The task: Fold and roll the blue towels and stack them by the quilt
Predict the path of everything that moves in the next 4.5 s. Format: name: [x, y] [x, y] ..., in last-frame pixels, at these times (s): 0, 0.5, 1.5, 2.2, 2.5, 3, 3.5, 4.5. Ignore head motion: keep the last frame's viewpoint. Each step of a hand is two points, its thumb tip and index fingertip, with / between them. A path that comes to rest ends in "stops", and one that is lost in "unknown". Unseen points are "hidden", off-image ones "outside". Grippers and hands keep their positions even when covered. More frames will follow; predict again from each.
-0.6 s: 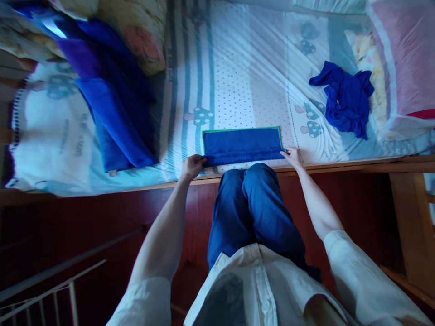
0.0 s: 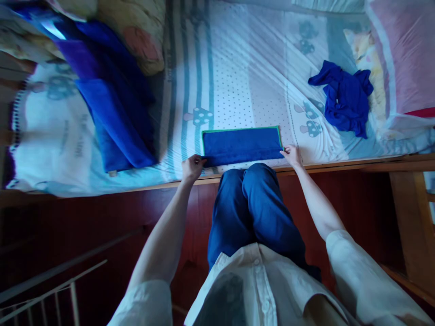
blue towel with green trim: [243, 146] [242, 145] [243, 152] [243, 153] [243, 152] [242, 152] [243, 156] [241, 152]
left hand: [203, 159]/[202, 157] [213, 166]/[215, 152] [206, 169]/[212, 161] [203, 162]/[201, 161] [205, 162]/[201, 157] [215, 167]/[216, 154] [211, 169]/[216, 157] [204, 155]/[201, 154]
right hand: [280, 150]/[281, 149] [278, 157]/[273, 148] [283, 158]/[278, 153] [278, 149]/[283, 156] [280, 151]/[281, 151] [275, 158]/[269, 149] [279, 160]/[270, 152] [276, 146]/[279, 148]

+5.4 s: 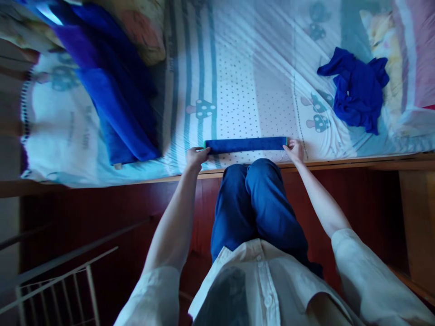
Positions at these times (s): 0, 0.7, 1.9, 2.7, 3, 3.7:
blue towel with green trim: [246, 144] [246, 119] [123, 103] [95, 112] [95, 113] [117, 130]
left hand: [210, 148]/[205, 148] [230, 125]/[225, 113] [134, 140]/[122, 138] [118, 145]/[109, 146] [119, 145]/[90, 140] [230, 189]/[232, 179]
right hand: [283, 144]/[287, 141] [245, 142]/[253, 102] outside outside outside [255, 177]/[259, 171]

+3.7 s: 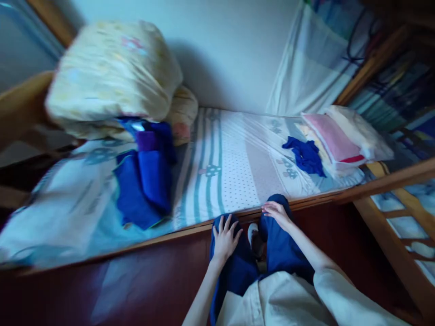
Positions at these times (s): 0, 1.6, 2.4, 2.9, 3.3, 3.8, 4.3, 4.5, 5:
plain blue towel: [305, 159] [294, 178] [336, 216] [337, 243] [339, 225] [305, 237] [301, 244] [294, 252] [270, 223]
left hand: [237, 229]/[238, 221] [240, 219]/[234, 213] [326, 227]/[318, 214] [371, 223]/[358, 225] [350, 234]/[333, 235] [268, 254]/[251, 250] [204, 315]/[187, 289] [181, 313]/[173, 296] [179, 215]/[178, 216]
right hand: [264, 207]/[264, 205] [299, 172]/[299, 172] [356, 198]/[344, 197] [376, 234]/[371, 227] [429, 202]/[412, 196] outside/[427, 189] [409, 211]/[394, 207] [396, 211]/[382, 209] [351, 182]/[346, 183]

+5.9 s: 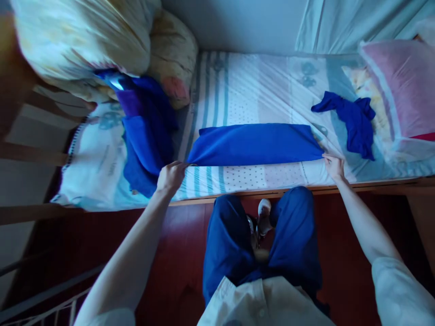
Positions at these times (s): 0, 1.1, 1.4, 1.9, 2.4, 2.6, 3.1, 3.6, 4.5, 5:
plain blue towel: [255, 145] [247, 157] stops
left hand: [185, 166]/[190, 165] [228, 170]/[227, 160] [230, 172]/[229, 160] [229, 172]/[228, 159] [229, 172]/[227, 159] [228, 171]/[228, 159] [228, 171]/[228, 160] [228, 170]/[228, 159] [199, 171]/[204, 161] [234, 166]/[237, 154]
right hand: [325, 158]/[318, 155] [263, 167]/[259, 158] [231, 170]/[228, 161] [271, 162]/[271, 152] [303, 159]/[307, 150] [303, 158]/[307, 149] [249, 166]/[253, 154] stops

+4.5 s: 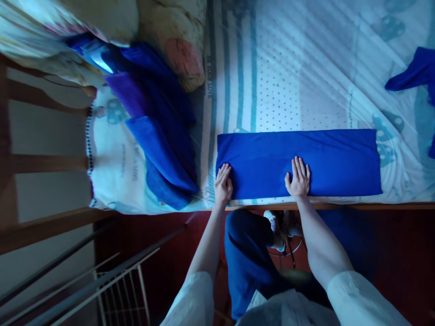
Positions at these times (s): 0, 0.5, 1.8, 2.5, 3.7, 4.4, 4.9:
plain blue towel: [294, 163] [294, 163] [294, 163] [294, 163] [294, 163] [294, 163] [284, 163]
left hand: [228, 177]/[232, 165] [269, 175]/[272, 160] [277, 170]/[277, 155] [277, 170]/[276, 154] [277, 170]/[276, 154] [277, 170]/[276, 154] [280, 179]/[279, 164]
right hand: [288, 174]/[292, 157] [289, 174]/[292, 158] [289, 174]/[292, 159] [323, 149]/[327, 135] [338, 137]/[343, 125] unknown

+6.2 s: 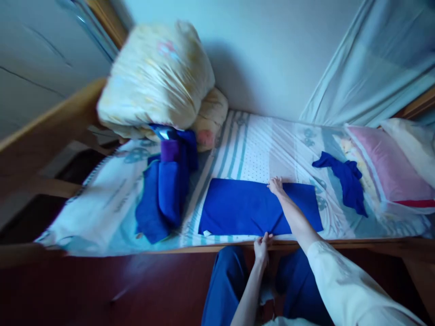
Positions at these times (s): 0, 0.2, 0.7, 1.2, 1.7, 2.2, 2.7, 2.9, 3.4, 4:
plain blue towel: [260, 207] [261, 216] [296, 304] outside hidden outside [317, 223] [287, 219] [272, 223] [271, 224]
left hand: [270, 228]/[267, 236] [269, 236]/[266, 243] [232, 243]/[232, 236] [230, 196]/[213, 180] [240, 275]/[227, 227] [251, 219]/[240, 210] [241, 182]/[239, 175] [236, 210]/[237, 206] [235, 236]/[237, 231] [230, 236]/[235, 235]
right hand: [266, 184]/[266, 184] [272, 181]/[272, 183] [309, 188]/[306, 181] [380, 239]/[367, 213] [395, 293]/[376, 257] [333, 232]/[330, 224] [327, 197]/[320, 191] [304, 216]/[300, 215] [288, 243]/[285, 239] [290, 243]/[288, 242]

